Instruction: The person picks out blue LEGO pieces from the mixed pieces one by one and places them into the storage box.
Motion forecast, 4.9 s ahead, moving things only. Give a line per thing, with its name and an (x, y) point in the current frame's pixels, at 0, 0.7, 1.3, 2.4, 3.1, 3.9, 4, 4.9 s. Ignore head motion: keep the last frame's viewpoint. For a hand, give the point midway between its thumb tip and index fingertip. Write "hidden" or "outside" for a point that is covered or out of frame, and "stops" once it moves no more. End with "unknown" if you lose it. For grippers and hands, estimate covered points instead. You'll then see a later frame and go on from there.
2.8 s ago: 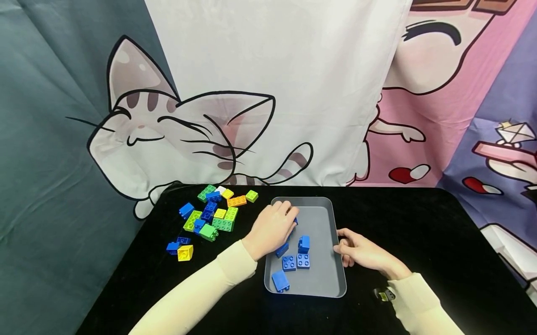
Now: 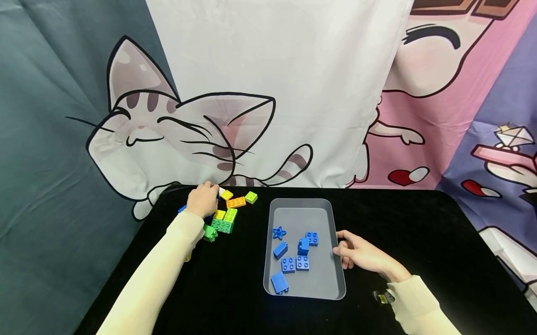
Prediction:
blue rectangular brick: (216, 196) (230, 193) (271, 202) (296, 240) stops
left hand: (215, 195) (226, 191) (270, 201) (297, 228) (261, 222) (201, 227) (198, 228) (206, 229)

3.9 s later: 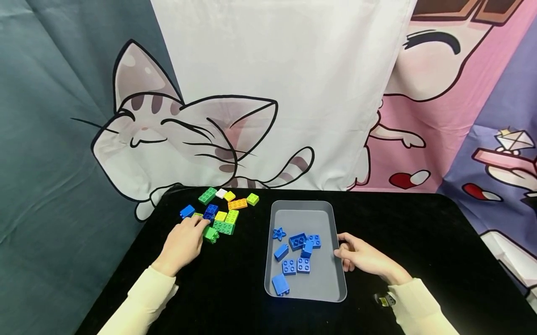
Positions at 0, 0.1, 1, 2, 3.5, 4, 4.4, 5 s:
small narrow blue brick: hidden hidden (208, 229) (271, 257) (277, 268) stops
left hand: (203, 228) (200, 229) (208, 230) (272, 259) (237, 246) (198, 240) (176, 247) (170, 253)

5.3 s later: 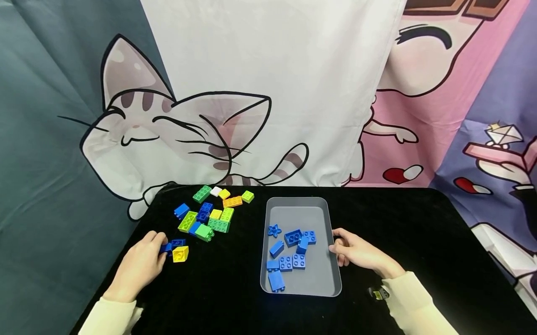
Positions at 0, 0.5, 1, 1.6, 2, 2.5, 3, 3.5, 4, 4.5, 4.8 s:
blue square brick: (166, 248) (181, 242) (240, 254) (289, 274) (303, 282) stops
left hand: (162, 252) (178, 245) (238, 256) (289, 274) (296, 275) (260, 257) (219, 242) (192, 241) (183, 245) (181, 244) (184, 240)

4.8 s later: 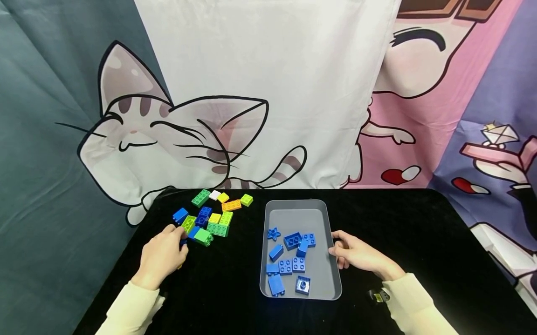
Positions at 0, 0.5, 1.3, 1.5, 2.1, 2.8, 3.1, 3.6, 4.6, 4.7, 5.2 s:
small narrow blue brick: (183, 243) (223, 243) (279, 273) (286, 281) (292, 288) stops
blue square brick: (194, 232) (194, 232) (194, 232) (194, 232) (194, 232) (194, 233) (194, 233) (194, 234) (193, 230) (195, 228) (231, 234)
left hand: (183, 244) (222, 245) (282, 274) (294, 282) (271, 264) (210, 238) (197, 238) (193, 239) (192, 231) (194, 228) (233, 234)

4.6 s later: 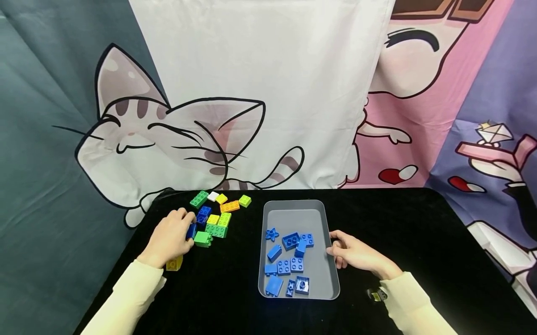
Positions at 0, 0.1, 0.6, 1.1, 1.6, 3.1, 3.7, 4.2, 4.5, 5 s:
blue square brick: (191, 231) (193, 229) (229, 234) (259, 240) (271, 246) stops
blue square brick: (205, 211) (205, 211) (205, 211) (205, 211) (205, 211) hidden (208, 209) (208, 208) (212, 202) (235, 204)
left hand: (191, 232) (192, 230) (231, 234) (262, 240) (276, 244) (217, 209) (205, 207) (206, 206) (210, 201) (233, 203)

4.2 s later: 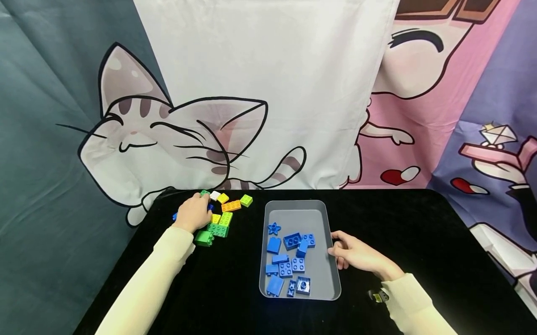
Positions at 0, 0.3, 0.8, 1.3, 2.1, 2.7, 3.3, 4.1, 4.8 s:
blue square brick: (210, 207) (214, 202) (237, 203) (263, 214) (281, 234) stops
left hand: (207, 205) (212, 200) (235, 202) (262, 212) (286, 228) (255, 217) (220, 209) (202, 219) (208, 208)

